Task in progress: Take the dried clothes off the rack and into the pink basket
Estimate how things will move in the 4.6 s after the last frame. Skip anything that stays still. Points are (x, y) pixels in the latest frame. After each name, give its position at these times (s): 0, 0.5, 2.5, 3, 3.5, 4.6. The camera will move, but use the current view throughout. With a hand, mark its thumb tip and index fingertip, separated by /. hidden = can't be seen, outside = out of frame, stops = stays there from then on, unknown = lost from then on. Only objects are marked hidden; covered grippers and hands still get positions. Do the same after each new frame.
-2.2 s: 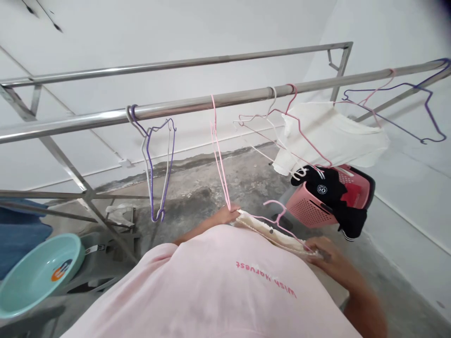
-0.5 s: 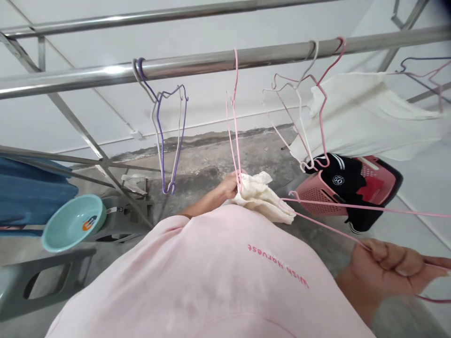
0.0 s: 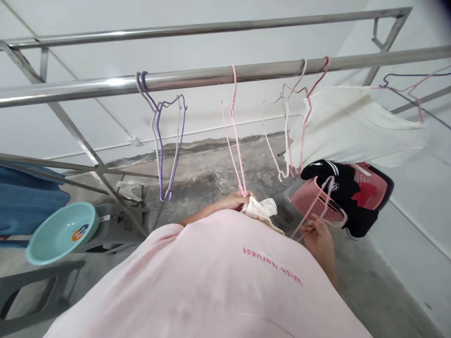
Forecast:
cream garment: (262, 212) (258, 206) hidden hidden (421, 174) (421, 174)
white T-shirt: (352, 127) (352, 127) (352, 127) (352, 127) (352, 127) (334, 148)
thick pink hanger: (338, 211) (319, 196) (328, 122) stops
thin light pink hanger: (412, 96) (412, 96) (412, 96) (412, 96) (412, 96) (392, 95)
left hand: (253, 203)/(254, 200) (250, 200)/(249, 198) (272, 191)/(269, 190) (261, 181)/(259, 182) (306, 174)/(304, 175) (331, 176)/(318, 169)

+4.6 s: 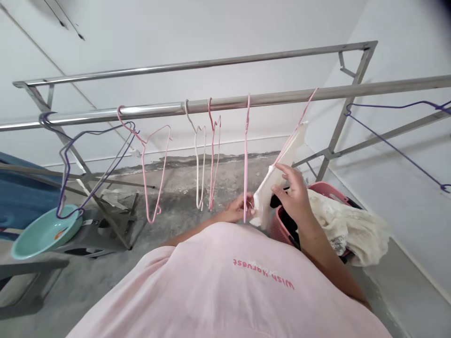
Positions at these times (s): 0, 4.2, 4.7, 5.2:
white T-shirt: (276, 180) hidden hidden (303, 210)
thin light pink hanger: (295, 136) (287, 155) stops
purple hanger: (88, 164) (88, 164) (88, 164) (97, 162)
grey hanger: (83, 169) (83, 169) (83, 169) (96, 168)
left hand: (255, 212)/(254, 202) (234, 218)/(236, 214) (150, 208)/(150, 209) (80, 165)/(71, 152)

